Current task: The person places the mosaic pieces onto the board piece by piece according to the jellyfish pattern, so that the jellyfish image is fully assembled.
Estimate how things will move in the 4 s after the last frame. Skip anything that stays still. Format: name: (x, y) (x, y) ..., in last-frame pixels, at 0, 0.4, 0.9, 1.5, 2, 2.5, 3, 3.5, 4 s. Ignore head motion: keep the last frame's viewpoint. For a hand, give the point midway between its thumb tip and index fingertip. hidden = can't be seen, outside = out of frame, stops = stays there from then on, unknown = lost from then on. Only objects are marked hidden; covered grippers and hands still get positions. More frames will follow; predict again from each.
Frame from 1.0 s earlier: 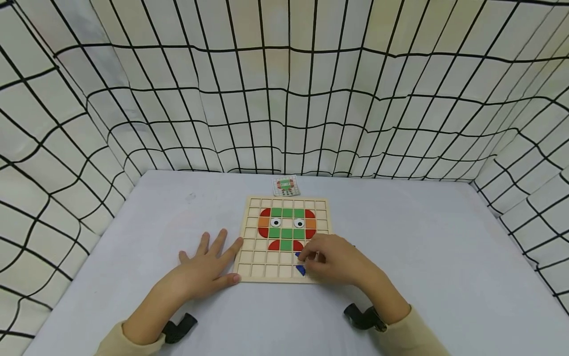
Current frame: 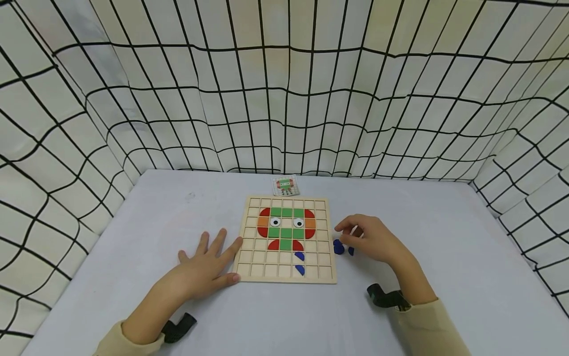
blue semicircle mosaic piece: (337, 243) (337, 243) (338, 244) (337, 243) (335, 237) (324, 235) (292, 224) (279, 248) (281, 255)
right hand: (326, 235) (325, 238) (325, 246) (328, 243) (324, 236) (310, 235) (280, 224) (268, 248) (269, 256)

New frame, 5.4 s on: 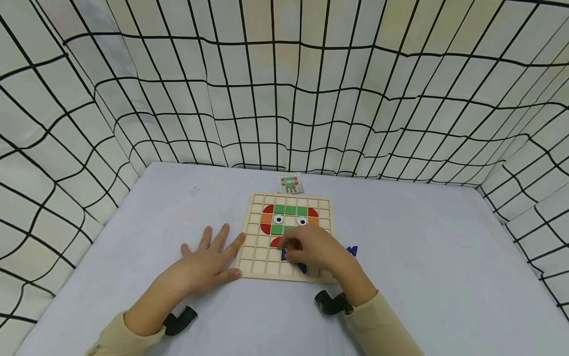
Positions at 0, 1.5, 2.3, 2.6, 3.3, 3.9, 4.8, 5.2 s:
blue semicircle mosaic piece: hidden (341, 252) (340, 250) (339, 244) (330, 241) (321, 238) (287, 256) (283, 266)
right hand: (272, 250) (329, 253) (326, 251) (323, 249) (315, 250) (308, 238) (275, 257) (274, 264)

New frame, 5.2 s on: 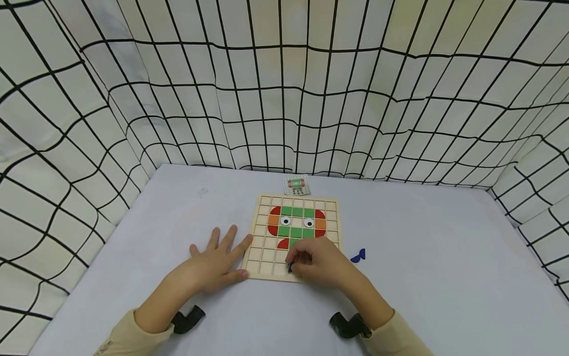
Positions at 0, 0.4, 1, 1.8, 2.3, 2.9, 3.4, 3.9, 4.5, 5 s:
blue semicircle mosaic piece: (356, 259) (356, 259) (356, 259) (356, 259) (356, 259) (356, 259) (355, 257) (350, 258) (346, 249) (342, 240)
right hand: (281, 265) (282, 267) (280, 267) (289, 258) (318, 236) (340, 239) (341, 257) (340, 259) (335, 250) (329, 240)

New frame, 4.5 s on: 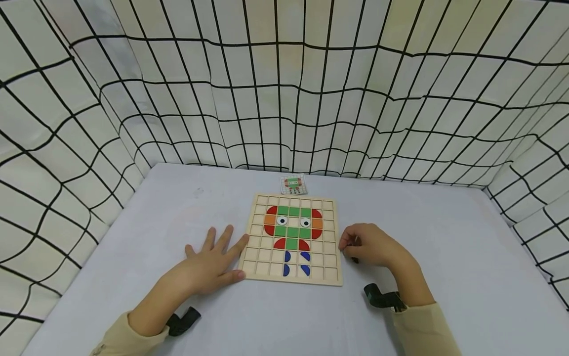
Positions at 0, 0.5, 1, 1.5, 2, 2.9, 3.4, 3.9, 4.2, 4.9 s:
blue semicircle mosaic piece: (342, 248) (338, 240) (320, 242) (298, 249) (277, 258) stops
right hand: (332, 249) (326, 240) (310, 242) (290, 247) (267, 254) (263, 254) (271, 252) (271, 255) stops

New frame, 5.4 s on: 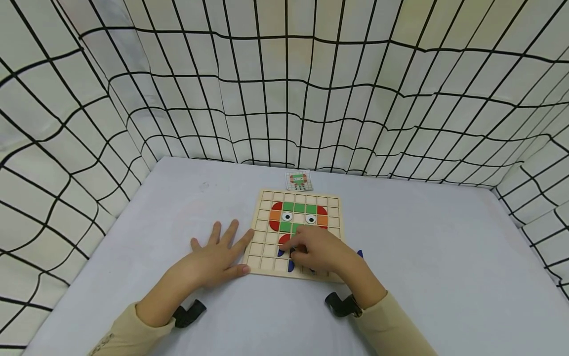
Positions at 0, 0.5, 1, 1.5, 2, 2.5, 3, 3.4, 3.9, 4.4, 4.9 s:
blue semicircle mosaic piece: (360, 253) (360, 253) (360, 253) (360, 253) (360, 253) (361, 259) (354, 255) (349, 253) (342, 249) (331, 245) (307, 246)
right hand: (276, 252) (276, 252) (270, 251) (276, 245) (330, 229) (346, 248) (342, 251) (343, 249) (329, 242) (319, 239) (295, 243)

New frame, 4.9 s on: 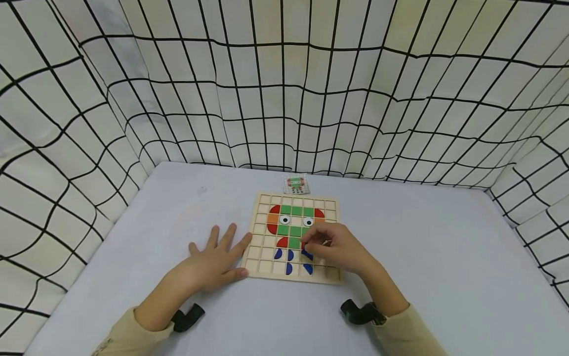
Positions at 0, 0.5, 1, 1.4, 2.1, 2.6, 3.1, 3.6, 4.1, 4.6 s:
blue semicircle mosaic piece: (304, 248) (279, 262) (275, 269) (281, 267) (275, 267) (279, 268) (280, 272) (278, 268) stops
right hand: (292, 245) (267, 258) (263, 265) (271, 257) (273, 267) (267, 270) (271, 272) (271, 271) (275, 266) unknown

